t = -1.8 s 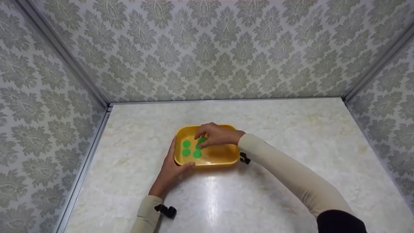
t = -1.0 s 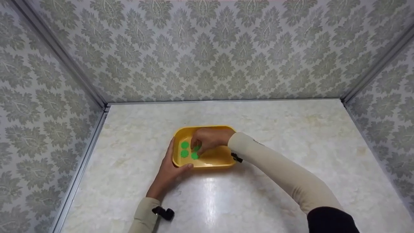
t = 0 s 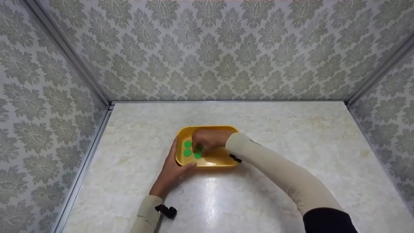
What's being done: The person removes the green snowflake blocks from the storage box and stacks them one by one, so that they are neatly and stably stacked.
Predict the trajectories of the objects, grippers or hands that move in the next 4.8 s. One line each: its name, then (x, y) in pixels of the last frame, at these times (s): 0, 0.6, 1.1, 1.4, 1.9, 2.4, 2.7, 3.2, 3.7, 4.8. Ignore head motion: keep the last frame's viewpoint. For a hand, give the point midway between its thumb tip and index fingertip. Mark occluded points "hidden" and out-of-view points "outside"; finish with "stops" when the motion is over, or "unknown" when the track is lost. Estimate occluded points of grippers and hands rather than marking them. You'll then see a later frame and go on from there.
green snowflake block: (198, 155) (198, 156) (203, 146) (212, 142) (223, 136) (234, 137) (241, 137) (254, 141) (258, 145) (258, 146)
right hand: (194, 152) (195, 152) (202, 142) (210, 139) (220, 134) (232, 135) (239, 135) (251, 138) (256, 143) (257, 145)

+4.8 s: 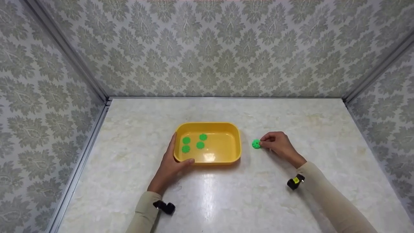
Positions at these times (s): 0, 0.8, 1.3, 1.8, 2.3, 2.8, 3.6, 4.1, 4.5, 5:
right hand: (256, 141) (255, 138) (248, 132) (237, 129) (227, 128) (214, 130) (201, 135) (198, 143) stops

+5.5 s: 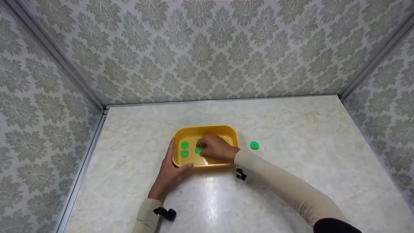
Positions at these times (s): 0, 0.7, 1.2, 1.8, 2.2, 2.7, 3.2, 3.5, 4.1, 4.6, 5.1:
green snowflake block: (199, 150) (202, 151) (209, 148) (219, 144) (225, 141) (235, 141) (240, 138) (244, 139) (252, 139) (254, 143) (254, 144)
right hand: (196, 151) (197, 151) (204, 148) (214, 144) (220, 142) (230, 140) (235, 138) (239, 138) (247, 139) (249, 142) (250, 143)

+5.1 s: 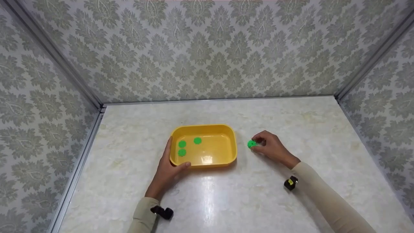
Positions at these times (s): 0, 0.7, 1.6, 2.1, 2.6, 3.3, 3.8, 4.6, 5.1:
right hand: (247, 143) (246, 143) (247, 143) (248, 142) (250, 132) (235, 128) (219, 131) (201, 138) (196, 140)

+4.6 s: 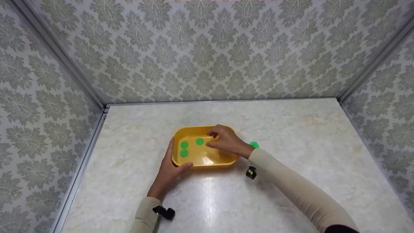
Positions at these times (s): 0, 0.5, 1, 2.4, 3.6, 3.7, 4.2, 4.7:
green snowflake block: (200, 142) (200, 142) (200, 142) (201, 146) (223, 142) (224, 142) (237, 141) (249, 140)
right hand: (203, 139) (198, 141) (197, 145) (197, 146) (218, 143) (220, 143) (232, 142) (244, 140)

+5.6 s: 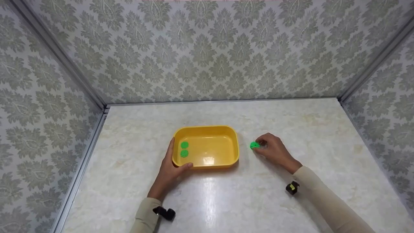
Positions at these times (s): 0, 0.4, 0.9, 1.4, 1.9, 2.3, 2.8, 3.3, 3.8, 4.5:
right hand: (250, 144) (250, 144) (250, 144) (247, 138) (236, 135) (224, 136) (207, 141) (193, 148) (186, 153) (183, 155)

